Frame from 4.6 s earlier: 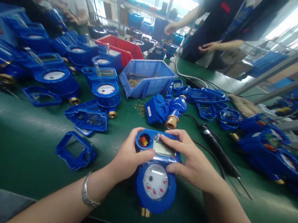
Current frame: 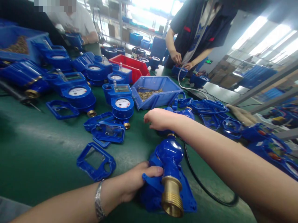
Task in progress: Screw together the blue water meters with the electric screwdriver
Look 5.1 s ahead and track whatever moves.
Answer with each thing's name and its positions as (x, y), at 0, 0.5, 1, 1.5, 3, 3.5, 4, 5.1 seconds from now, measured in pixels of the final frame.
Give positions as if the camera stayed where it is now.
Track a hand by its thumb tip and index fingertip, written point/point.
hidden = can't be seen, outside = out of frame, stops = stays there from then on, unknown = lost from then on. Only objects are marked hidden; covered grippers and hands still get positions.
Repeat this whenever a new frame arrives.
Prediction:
small bunch of brass screws: hidden (143, 122) (148, 109) (218, 139) (200, 168) (205, 194) (198, 200) (212, 206)
left hand: (165, 171)/(169, 170) (164, 169)/(169, 165) (163, 170)/(167, 167) (163, 169)/(167, 176) unknown
right hand: (153, 125)/(147, 123) (144, 128)/(145, 125) (148, 110)/(149, 109) (219, 137)/(218, 135) (196, 167)/(196, 163) (203, 192)/(201, 194) (192, 208)/(192, 195) (211, 207)/(205, 198)

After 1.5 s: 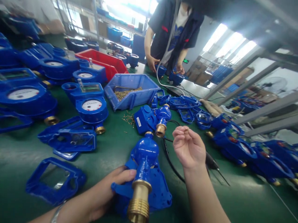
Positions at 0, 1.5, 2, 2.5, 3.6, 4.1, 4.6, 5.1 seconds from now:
small bunch of brass screws: (185, 132) (173, 162) (175, 188) (170, 196) (180, 199) (183, 192) hidden hidden
right hand: (187, 130)/(187, 128) (171, 162)/(172, 157) (175, 186)/(175, 187) (167, 204)/(168, 190) (181, 199)/(177, 192) (183, 187)/(184, 181) (147, 215)/outside (182, 179)/(174, 174)

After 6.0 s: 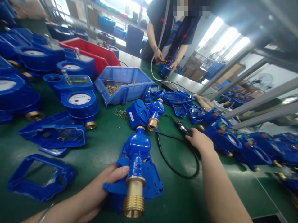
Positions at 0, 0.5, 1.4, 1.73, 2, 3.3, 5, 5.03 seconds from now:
black electric screwdriver: (191, 136) (254, 135) (191, 120) (190, 122) (191, 124) (220, 169) hidden hidden
left hand: (132, 165)/(137, 169) (135, 164)/(139, 167) (134, 165)/(137, 164) (135, 165)/(137, 159) (135, 165)/(136, 158) (135, 177)/(137, 162) (132, 178)/(136, 163) (132, 179)/(136, 163)
right hand: (187, 135)/(190, 129) (248, 133)/(266, 119) (164, 135)/(172, 122) (163, 136)/(171, 125) (165, 138)/(172, 127) (192, 173)/(200, 156) unknown

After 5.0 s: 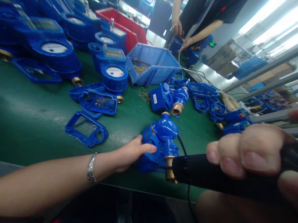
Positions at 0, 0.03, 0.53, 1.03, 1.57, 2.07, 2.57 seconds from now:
black electric screwdriver: hidden hidden hidden hidden (239, 190) (232, 171) (222, 142)

